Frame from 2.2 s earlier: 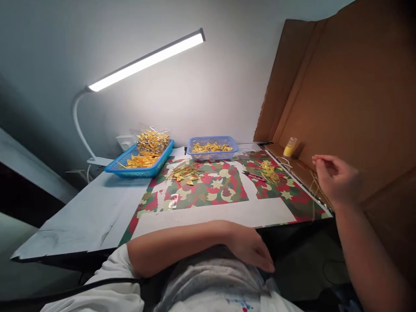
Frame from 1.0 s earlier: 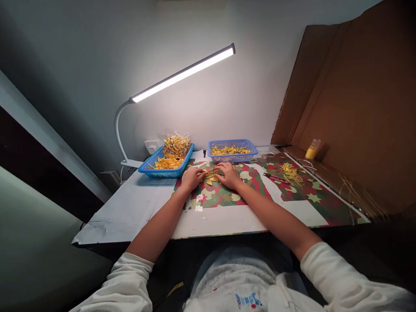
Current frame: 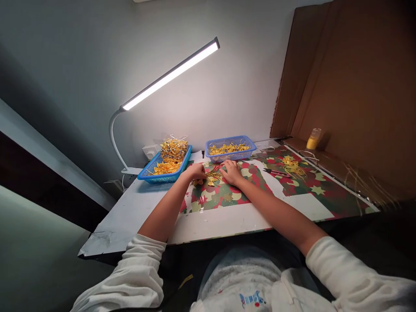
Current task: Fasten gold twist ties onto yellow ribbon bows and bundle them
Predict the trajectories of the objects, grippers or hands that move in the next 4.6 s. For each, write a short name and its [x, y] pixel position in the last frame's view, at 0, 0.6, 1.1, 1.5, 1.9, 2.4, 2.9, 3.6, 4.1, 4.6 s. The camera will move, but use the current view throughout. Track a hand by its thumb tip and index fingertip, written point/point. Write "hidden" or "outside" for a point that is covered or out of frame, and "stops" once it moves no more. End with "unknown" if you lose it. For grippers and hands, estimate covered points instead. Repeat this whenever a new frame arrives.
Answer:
bundle of gold twist ties: [213, 173] [211, 170] [209, 171] [210, 166] [181, 154] [205, 159] [219, 169] [205, 159] [220, 167] [222, 167]
right hand: [220, 169]/[220, 166] [216, 171]/[211, 169] [216, 170]/[215, 174] [214, 166]/[214, 169] [217, 169]/[218, 169] [224, 172]/[225, 171] [223, 165]/[222, 168] [230, 165]/[222, 169] [226, 164]/[223, 172] [220, 165]/[221, 169]

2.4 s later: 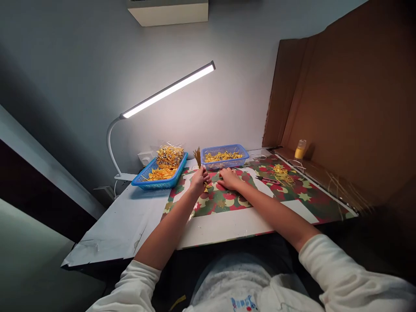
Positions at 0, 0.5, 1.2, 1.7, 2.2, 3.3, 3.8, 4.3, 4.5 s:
bundle of gold twist ties: [200, 166] [213, 177] [200, 167] [214, 174] [216, 174] [216, 178] [219, 181] [213, 175] [215, 180]
left hand: [205, 163]/[204, 172] [215, 171]/[216, 173] [202, 159]/[204, 166] [219, 169]/[217, 173] [223, 173]/[216, 179] [221, 179]/[217, 182] [225, 181]/[217, 186] [218, 176]/[215, 183] [218, 183]/[218, 185]
right hand: [218, 180]/[220, 179] [217, 172]/[216, 176] [224, 173]/[217, 177] [220, 172]/[217, 179] [214, 172]/[215, 176] [210, 179]/[213, 181] [220, 168]/[219, 172] [217, 173]/[217, 170] [213, 178]/[212, 178]

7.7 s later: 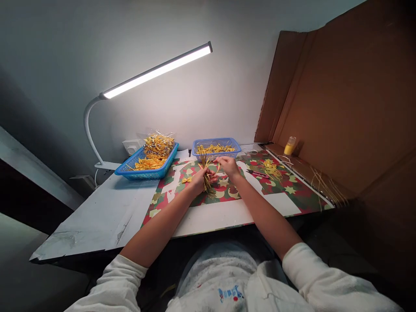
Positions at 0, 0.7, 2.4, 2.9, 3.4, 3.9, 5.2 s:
bundle of gold twist ties: [206, 175] [207, 173] [210, 170] [216, 171] [224, 165] [216, 170] [212, 175]
left hand: [209, 166]/[209, 171] [213, 167]/[209, 171] [215, 169]/[213, 170] [221, 175]/[217, 175] [214, 172]/[218, 175] [206, 159]/[208, 161] [201, 154]/[200, 164]
right hand: [218, 156]/[218, 163] [208, 166]/[211, 167] [211, 158]/[212, 167] [210, 160]/[208, 168] [221, 150]/[222, 163] [206, 166]/[213, 174] [201, 172]/[208, 177]

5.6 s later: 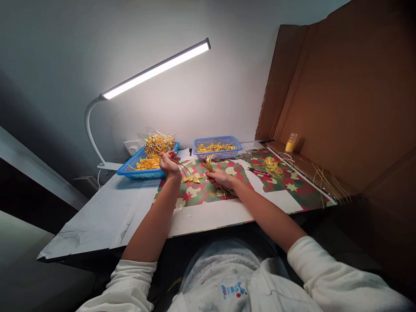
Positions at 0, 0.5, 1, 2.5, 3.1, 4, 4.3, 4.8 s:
bundle of gold twist ties: [213, 174] [209, 176] [209, 177] [207, 174] [193, 166] [199, 166] [197, 166] [195, 165]
left hand: [163, 150]/[170, 157] [207, 158]/[208, 164] [203, 155]/[204, 160] [213, 163]/[214, 162] [187, 155]/[190, 158] [207, 153]/[204, 155] [200, 151]/[200, 157] [201, 150]/[200, 163]
right hand: [202, 172]/[209, 177] [199, 179]/[210, 181] [200, 181]/[210, 181] unknown

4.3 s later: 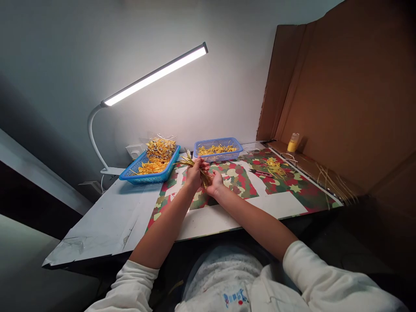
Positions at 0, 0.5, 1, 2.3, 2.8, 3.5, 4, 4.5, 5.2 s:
left hand: [201, 153]/[201, 160] [201, 153]/[201, 166] [196, 151]/[197, 168] [196, 170]/[196, 165] [155, 164]/[157, 163] [158, 162]/[158, 160] [153, 169]/[154, 171] [150, 175]/[155, 170] [150, 160]/[145, 161]

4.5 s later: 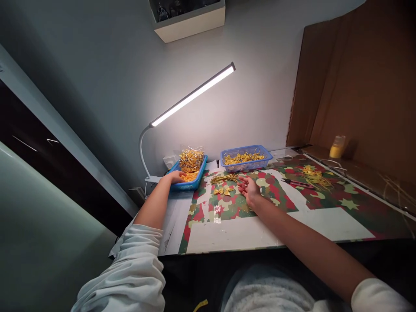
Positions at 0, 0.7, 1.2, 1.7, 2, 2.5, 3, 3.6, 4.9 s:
yellow ribbon bow: hidden hidden hidden hidden [180, 166] [180, 167] [179, 163] [251, 178] [245, 185]
small dark thread snips: [296, 182] [296, 182] [296, 182] [296, 182] [296, 182] [296, 182] [296, 182] [296, 182] [285, 174]
left hand: [183, 183]/[186, 177] [182, 169]/[178, 170] unknown

